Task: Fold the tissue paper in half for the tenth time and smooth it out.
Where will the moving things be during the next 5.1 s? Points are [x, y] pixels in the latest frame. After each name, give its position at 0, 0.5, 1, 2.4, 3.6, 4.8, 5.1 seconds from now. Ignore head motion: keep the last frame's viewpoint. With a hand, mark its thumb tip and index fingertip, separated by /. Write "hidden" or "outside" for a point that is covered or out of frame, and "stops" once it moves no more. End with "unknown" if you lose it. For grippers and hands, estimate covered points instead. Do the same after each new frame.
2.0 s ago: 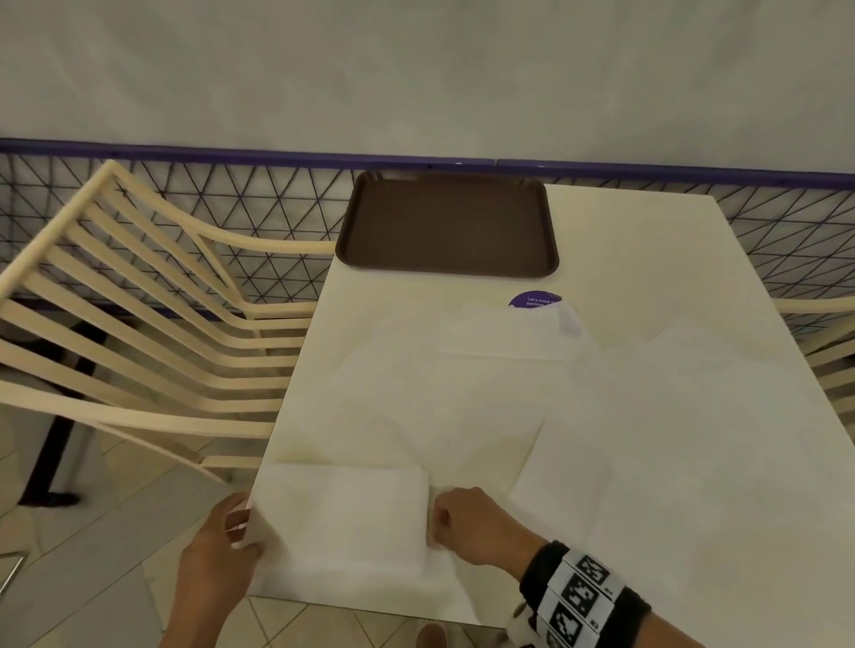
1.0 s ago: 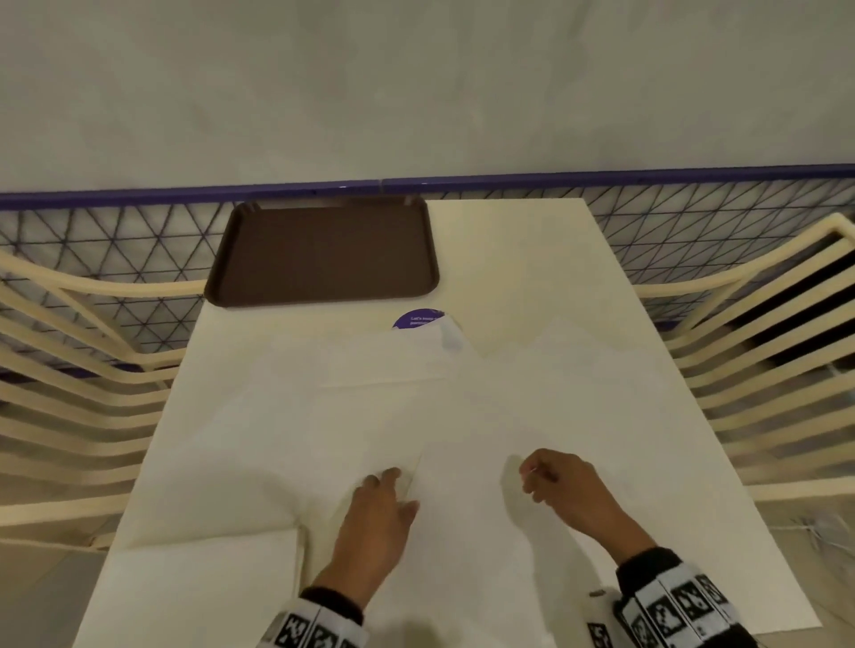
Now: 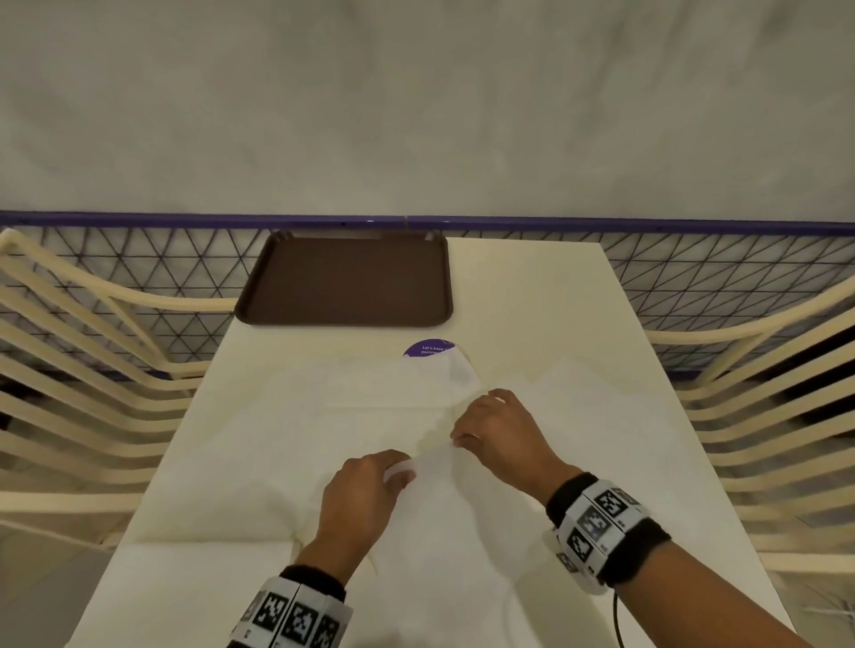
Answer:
white tissue paper: [457, 514] [419, 409] [425, 398] [447, 527] [448, 507] [158, 587] [160, 611]
left hand: [407, 464]/[414, 462] [390, 380]/[396, 374] [437, 373]/[431, 363] [381, 506]/[385, 508] [399, 531]/[402, 471] [133, 550]/[124, 557] [140, 573]/[119, 596]
right hand: [460, 447]/[457, 453] [434, 359]/[432, 356] [434, 383]/[447, 382] [510, 488]/[510, 481] [498, 586]/[497, 586] [254, 575]/[275, 575] [252, 601]/[275, 606]

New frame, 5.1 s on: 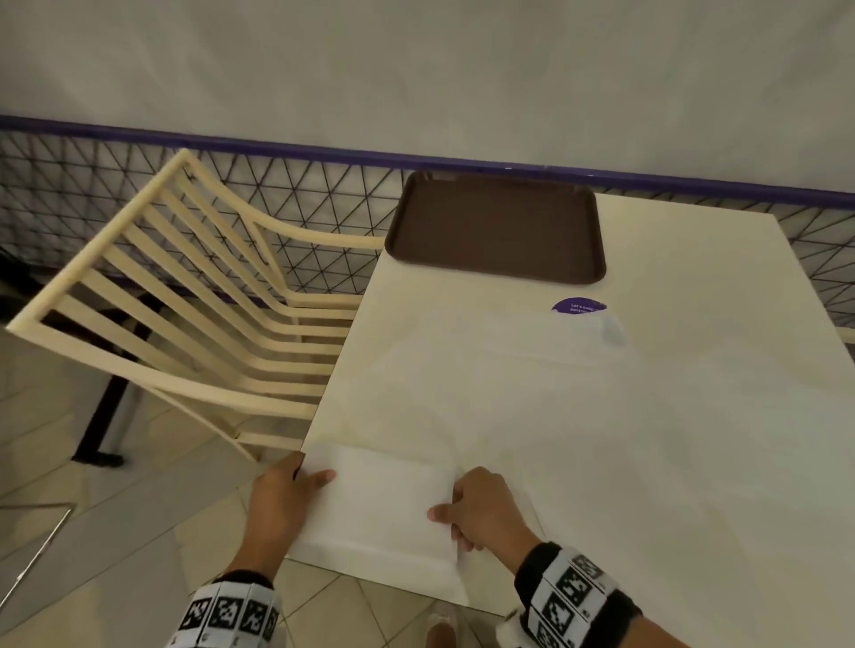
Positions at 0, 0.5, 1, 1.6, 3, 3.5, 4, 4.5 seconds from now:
white tissue paper: [377, 501] [396, 490] stops
white tissue paper: hidden hidden [612, 501] [646, 437] [598, 494] [602, 458] [590, 460] [581, 465]
left hand: [328, 467]/[310, 482] [342, 467]/[326, 436] [570, 562]/[574, 530] [644, 453]/[632, 426] [544, 483]/[541, 479] [604, 480]/[601, 473] [633, 566]/[620, 500] [542, 520]/[531, 493]
right hand: [428, 511]/[455, 520] [480, 503]/[494, 515] [676, 514]/[661, 494] [688, 430]/[692, 439] [686, 523]/[696, 526] [667, 468]/[717, 478] [674, 456]/[676, 434] [682, 534]/[672, 505]

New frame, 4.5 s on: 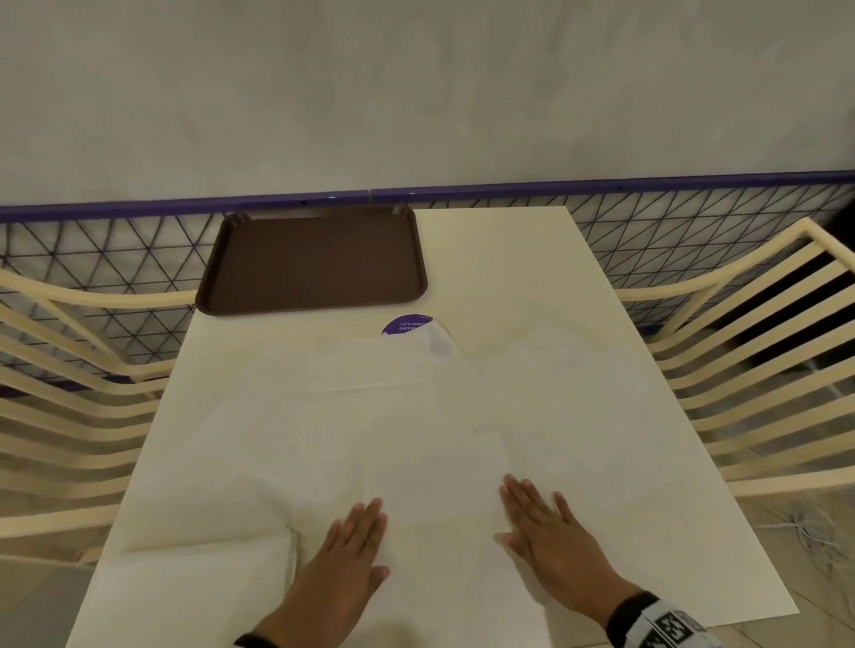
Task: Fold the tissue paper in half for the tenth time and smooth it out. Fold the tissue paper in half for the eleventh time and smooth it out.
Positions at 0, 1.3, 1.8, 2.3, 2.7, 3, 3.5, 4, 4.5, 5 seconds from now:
white tissue paper: [436, 478] [180, 553] [183, 611] stops
white tissue paper: [369, 391] [369, 391] [369, 391] [369, 391] [369, 391] [369, 391] [377, 383] [438, 389] [473, 483] [435, 477]
left hand: [383, 557]/[381, 527] [106, 541]/[95, 563] [116, 608]/[96, 605] [270, 414]/[267, 398] [312, 393]/[302, 373] [320, 369]/[310, 361] [337, 341]/[330, 345] [432, 388]/[449, 369] [396, 439]/[382, 443] [346, 510]/[361, 504]
right hand: [509, 524]/[507, 496] [269, 533]/[299, 533] [256, 601]/[290, 589] [424, 474]/[419, 476] [507, 472]/[503, 474] [496, 459]/[492, 460] [491, 465]/[486, 464] [433, 370]/[431, 356] [508, 399]/[506, 395] [522, 493]/[512, 488]

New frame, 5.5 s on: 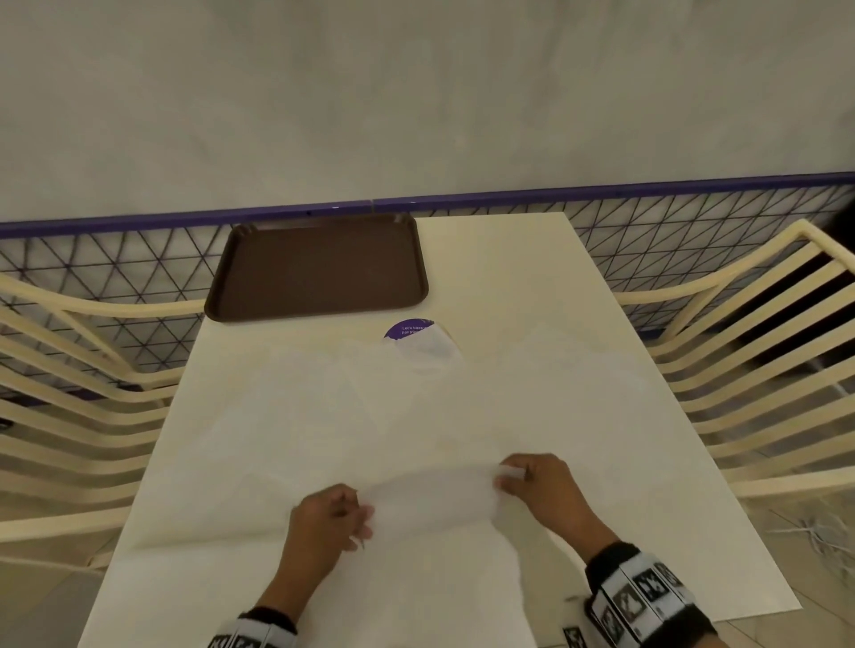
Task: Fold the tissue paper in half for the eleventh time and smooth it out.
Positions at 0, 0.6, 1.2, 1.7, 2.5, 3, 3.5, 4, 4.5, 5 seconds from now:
white tissue paper: [434, 497] [436, 492] [437, 487] [432, 490] [353, 512] [117, 586] [110, 617] [201, 560] stops
left hand: [366, 509]/[360, 515] [429, 556]/[422, 502] [387, 530]/[345, 541] [401, 499]/[396, 501] [390, 520]/[372, 440] [148, 546]/[151, 536] [145, 594]/[88, 609] [294, 423]/[284, 405] [382, 368]/[415, 342] [400, 364]/[407, 361]
right hand: [497, 479]/[496, 483] [434, 555]/[434, 520] [505, 570]/[506, 556] [491, 484]/[470, 458] [416, 491]/[416, 487] [277, 548]/[288, 534] [261, 600]/[289, 579] [423, 475]/[417, 480] [519, 462]/[515, 466] [486, 425]/[477, 409]

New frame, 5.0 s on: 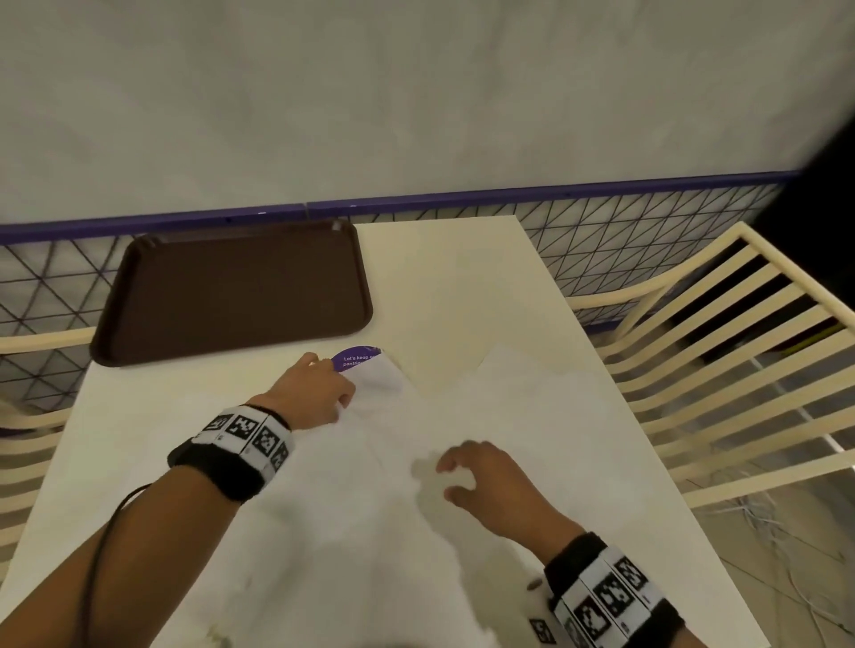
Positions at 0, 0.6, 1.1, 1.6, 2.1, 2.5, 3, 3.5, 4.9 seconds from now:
white tissue paper: [374, 434] [336, 491] [373, 546] [368, 542] [369, 547] [368, 549] [368, 552] [324, 563] outside
left hand: [340, 410]/[348, 404] [258, 436]/[254, 435] [284, 626]/[299, 619] [292, 537]/[288, 523] [371, 645]/[362, 576] outside/[346, 572] [324, 589]/[307, 511] [296, 580]/[300, 575] [130, 581]/[128, 553]
right hand: [441, 486]/[431, 464] [404, 448]/[407, 442] [464, 556]/[446, 555] [432, 526]/[450, 535] [433, 530]/[431, 504] [386, 632]/[387, 578] [438, 610]/[438, 609] [359, 541]/[331, 501] [338, 553]/[334, 559]

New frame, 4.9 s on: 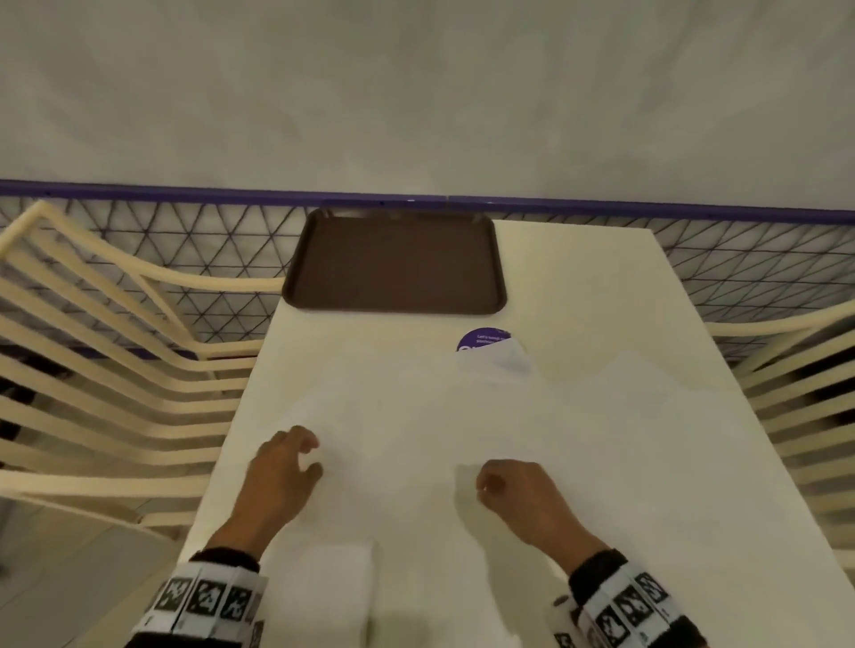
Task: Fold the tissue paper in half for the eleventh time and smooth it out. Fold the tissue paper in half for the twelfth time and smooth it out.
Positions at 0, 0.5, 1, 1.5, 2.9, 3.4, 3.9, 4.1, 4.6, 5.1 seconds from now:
white tissue paper: [497, 398] [497, 398] [522, 390] [522, 381] [518, 525] [501, 544] [494, 549] [491, 546] [500, 547] [471, 532]
left hand: [315, 470]/[314, 449] [503, 362]/[490, 341] [538, 338]/[535, 326] [546, 327]/[555, 327] [453, 559]/[466, 561] [443, 506]/[434, 504] [501, 645]/[492, 556] [490, 646]/[486, 557] [447, 569]/[423, 560] [451, 548]/[450, 498]
right hand: [479, 493]/[478, 495] [639, 500]/[640, 500] [635, 464]/[629, 448] [534, 356]/[543, 363] [604, 574]/[598, 573] [563, 524]/[595, 529] [552, 546]/[539, 516] [530, 638]/[517, 561] [588, 590]/[578, 594] [502, 533]/[473, 480]

